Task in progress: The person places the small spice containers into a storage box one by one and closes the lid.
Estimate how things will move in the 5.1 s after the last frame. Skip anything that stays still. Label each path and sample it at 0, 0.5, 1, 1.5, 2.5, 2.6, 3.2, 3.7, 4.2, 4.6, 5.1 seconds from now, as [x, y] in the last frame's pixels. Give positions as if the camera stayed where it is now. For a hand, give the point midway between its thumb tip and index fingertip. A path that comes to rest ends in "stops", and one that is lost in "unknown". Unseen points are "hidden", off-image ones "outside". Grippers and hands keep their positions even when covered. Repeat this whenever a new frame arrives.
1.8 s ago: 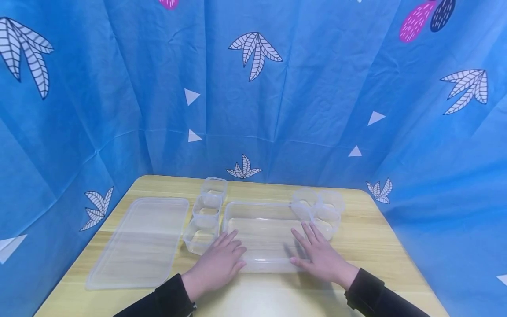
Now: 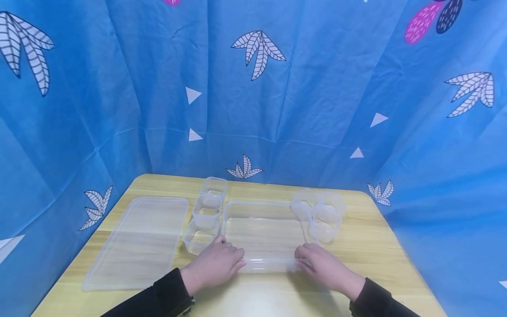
small clear square container: [200, 235] [200, 235] [200, 235] [202, 236] [203, 239] [203, 239] [202, 238] [204, 227] [211, 216] [227, 207] [239, 210]
left hand: [234, 265] [233, 263] [218, 246] [200, 245] [195, 250] [195, 250] [195, 246] [197, 235] [208, 225] [223, 217] [237, 218]

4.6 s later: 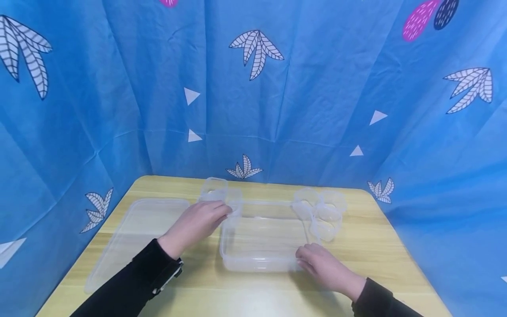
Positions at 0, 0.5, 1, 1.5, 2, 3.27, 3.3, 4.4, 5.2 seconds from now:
small clear square container: [227, 207] [239, 210] [244, 216] [243, 220] stops
left hand: [223, 217] [238, 217] [242, 221] [240, 229] [237, 231] [238, 227] [238, 227] [241, 228] [229, 216]

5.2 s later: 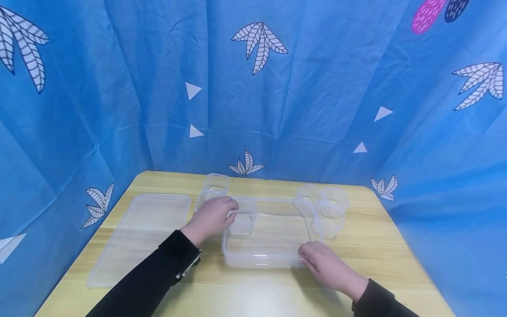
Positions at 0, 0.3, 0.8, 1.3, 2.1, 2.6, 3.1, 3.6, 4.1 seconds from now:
small clear square container: [207, 205] [207, 205] [207, 205] [210, 209] [210, 211] [210, 211] [209, 205] [215, 194] [232, 190]
left hand: [231, 213] [219, 210] [209, 211] [207, 217] [207, 218] [207, 215] [205, 210] [211, 203] [229, 198]

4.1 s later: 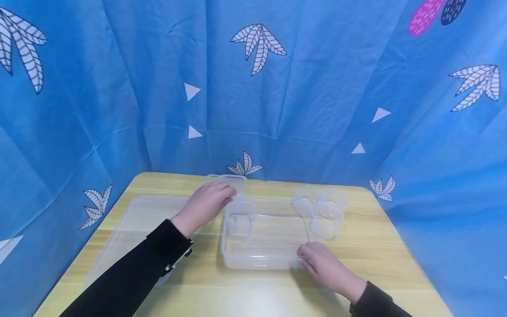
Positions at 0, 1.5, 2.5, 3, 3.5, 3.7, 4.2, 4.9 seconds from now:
small clear square container: [231, 191] [273, 201] [273, 215] [271, 219] stops
left hand: [228, 198] [272, 208] [273, 216] [270, 221] [266, 224] stops

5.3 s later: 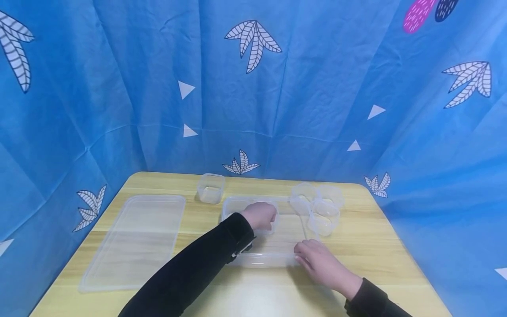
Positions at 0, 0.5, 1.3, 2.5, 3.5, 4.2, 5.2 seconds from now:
left hand: [264, 226] [263, 217] [234, 193] [214, 192] [209, 193] stops

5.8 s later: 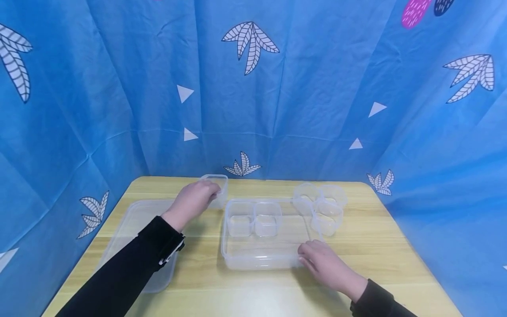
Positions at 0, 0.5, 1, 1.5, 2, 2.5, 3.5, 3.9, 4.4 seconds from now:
small clear square container: [214, 191] [220, 196] [229, 206] [238, 218] [241, 227] [240, 235] [238, 245] stops
left hand: [212, 195] [219, 202] [228, 215] [236, 227] [240, 235] [242, 241] [238, 250] [241, 253] [245, 255]

